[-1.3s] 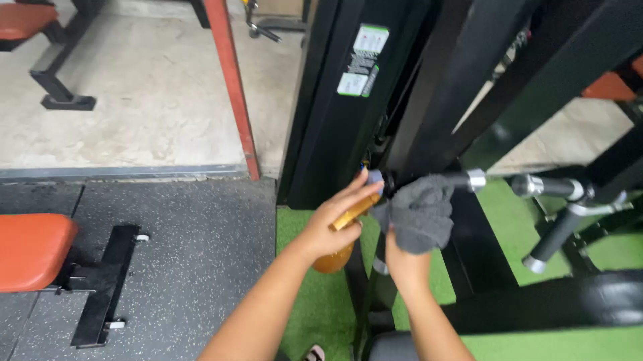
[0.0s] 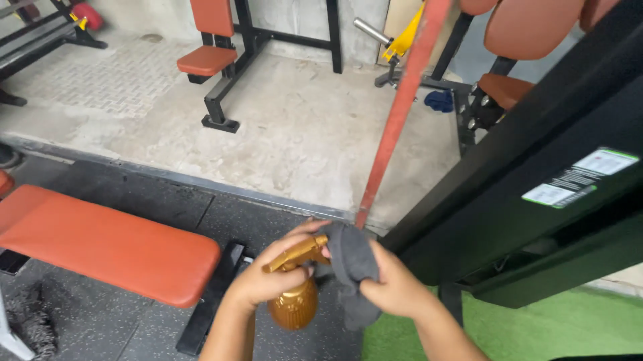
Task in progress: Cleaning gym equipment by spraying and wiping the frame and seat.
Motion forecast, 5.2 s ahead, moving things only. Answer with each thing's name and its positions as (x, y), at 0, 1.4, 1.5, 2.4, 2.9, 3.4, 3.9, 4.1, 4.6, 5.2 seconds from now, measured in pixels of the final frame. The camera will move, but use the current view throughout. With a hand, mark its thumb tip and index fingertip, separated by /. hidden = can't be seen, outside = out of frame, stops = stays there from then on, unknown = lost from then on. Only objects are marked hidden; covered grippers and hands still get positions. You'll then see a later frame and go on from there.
gold spray bottle: (293, 291) (270, 90) (266, 77) (270, 25) outside outside outside outside outside outside
dark gray cleaning cloth: (352, 271) (303, 87) (296, 79) (292, 43) (315, 7) outside outside outside outside outside
left hand: (307, 273)/(325, 252) (275, 83)/(285, 71) (271, 70)/(282, 60) (275, 21)/(282, 12) outside outside outside outside outside outside
right hand: (361, 278)/(340, 239) (306, 90)/(311, 60) (306, 94)/(309, 65) (303, 58)/(306, 64) (312, 29)/(308, 29) outside outside outside outside outside

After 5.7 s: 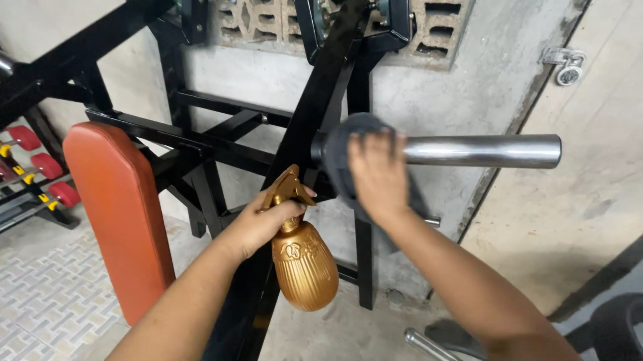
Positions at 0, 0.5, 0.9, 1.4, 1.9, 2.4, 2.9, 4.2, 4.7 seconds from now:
gold spray bottle: (299, 249) (299, 253) (306, 253) (314, 257) (312, 258) (314, 256) (311, 184) (354, 70) (362, 68)
dark gray cleaning cloth: (357, 160) (333, 181) (334, 178) (408, 189) (406, 190) (480, 191) (398, 196) (392, 46) (408, 57)
left hand: (300, 208)/(312, 197) (298, 211)/(308, 201) (307, 211)/(317, 203) (314, 214)/(324, 206) (316, 214)/(325, 207) (323, 212)/(326, 204) (321, 123)/(320, 100) (364, 27)/(359, 35) (370, 26)/(364, 33)
right hand: (361, 162)/(358, 135) (334, 150)/(330, 140) (339, 151)/(331, 142) (427, 144)/(447, 138) (432, 178)/(416, 147) (494, 130)/(511, 140) (383, 137)/(390, 130) (408, 21)/(412, 8) (424, 22)/(420, 36)

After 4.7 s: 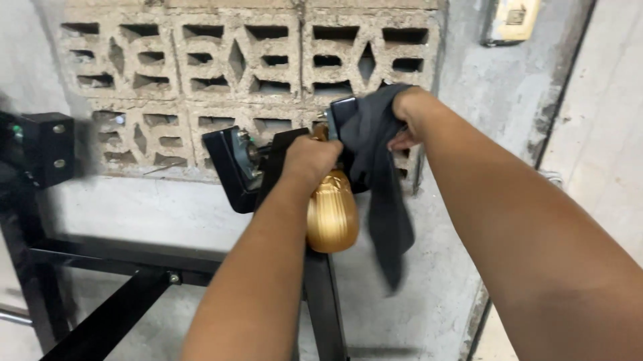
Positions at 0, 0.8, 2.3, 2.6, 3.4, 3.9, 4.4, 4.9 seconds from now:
gold spray bottle: (331, 201) (332, 182) (292, 230) (305, 235) (310, 236) (266, 261) (166, 283) (147, 326)
dark gray cleaning cloth: (378, 165) (377, 147) (326, 165) (343, 131) (319, 115) (352, 167) (268, 202) (266, 170)
left hand: (337, 145)/(324, 150) (344, 133)/(323, 130) (287, 170)/(287, 170) (298, 172)/(290, 171) (295, 174)/(287, 168) (243, 183)/(250, 181) (159, 207)/(158, 169) (179, 237)/(186, 205)
right hand: (392, 125)/(388, 140) (400, 85)/(386, 88) (330, 148)/(314, 131) (360, 108)/(361, 79) (315, 112)/(313, 95) (331, 173)/(334, 173) (248, 218)/(239, 207) (266, 159)/(262, 144)

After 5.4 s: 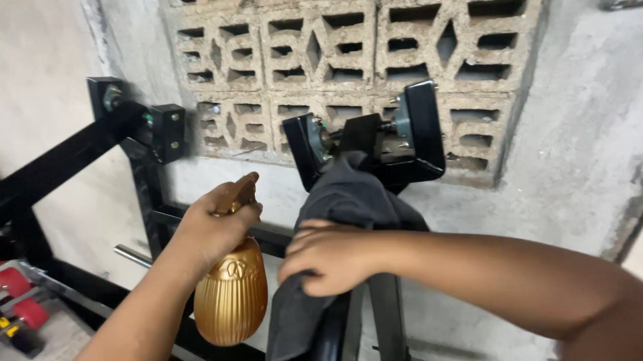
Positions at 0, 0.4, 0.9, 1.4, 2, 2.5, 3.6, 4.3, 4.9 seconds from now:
gold spray bottle: (231, 275) (232, 271) (230, 277) (221, 340) outside outside hidden hidden hidden
dark gray cleaning cloth: (337, 231) (358, 156) (330, 211) (349, 193) outside outside outside outside outside
left hand: (257, 208)/(255, 184) (261, 207)/(258, 199) (267, 208)/(257, 189) (273, 252)/(255, 216) outside/(172, 322) outside unknown
right hand: (316, 285)/(297, 283) (359, 145)/(356, 123) (331, 229)/(332, 195) (334, 209)/(333, 183) (234, 324)/(219, 316) outside unknown

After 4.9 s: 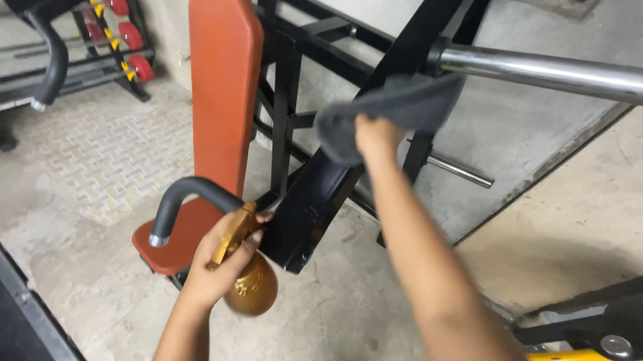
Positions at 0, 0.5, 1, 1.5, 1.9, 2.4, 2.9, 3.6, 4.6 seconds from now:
gold spray bottle: (248, 271) (212, 288) (231, 287) (298, 287) (294, 288) (291, 290) (283, 291) (135, 308) (106, 285)
dark gray cleaning cloth: (387, 112) (311, 185) (308, 164) (328, 155) (349, 236) (316, 223) (336, 164) (260, 174) (179, 163)
left hand: (256, 238)/(259, 212) (215, 247)/(213, 229) (239, 253)/(236, 228) (311, 247)/(302, 224) (307, 244)/(298, 225) (296, 247)/(296, 226) (279, 250)/(271, 216) (148, 259)/(144, 243) (114, 245)/(111, 226)
right hand: (358, 111)/(381, 97) (262, 213)/(270, 206) (329, 144)/(331, 123) (335, 161)/(359, 145) (357, 210)/(347, 202) (331, 202)/(297, 198) (343, 149)/(348, 114) (205, 170)/(212, 153) (162, 189)/(160, 157)

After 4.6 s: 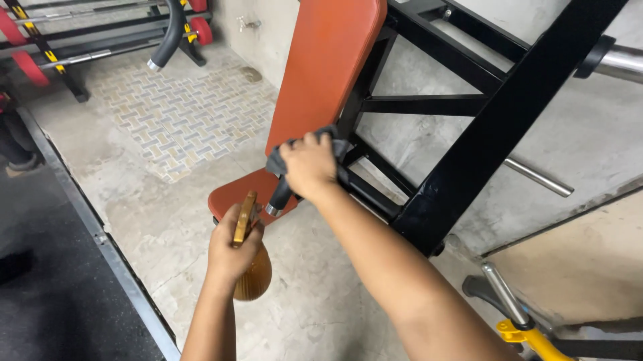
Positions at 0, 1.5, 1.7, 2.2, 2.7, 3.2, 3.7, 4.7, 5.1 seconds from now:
gold spray bottle: (251, 259) (250, 256) (253, 261) (280, 271) (318, 256) (339, 249) (423, 208) (532, 155) (529, 150)
dark gray cleaning cloth: (306, 152) (295, 181) (283, 178) (331, 183) (458, 177) (437, 183) (465, 170) (519, 126) (512, 144)
left hand: (260, 223)/(256, 206) (257, 224)/(249, 203) (261, 223)/(255, 202) (294, 228)/(288, 207) (344, 219)/(342, 194) (362, 216)/(361, 192) (453, 165)/(452, 149) (581, 98)/(560, 98) (573, 96)/(548, 94)
right hand: (289, 175)/(290, 144) (272, 211)/(267, 198) (286, 171)/(289, 153) (353, 175)/(351, 160) (465, 170)/(494, 137) (430, 182)/(435, 161) (448, 194)/(457, 168) (548, 97)/(516, 89) (521, 101)/(492, 92)

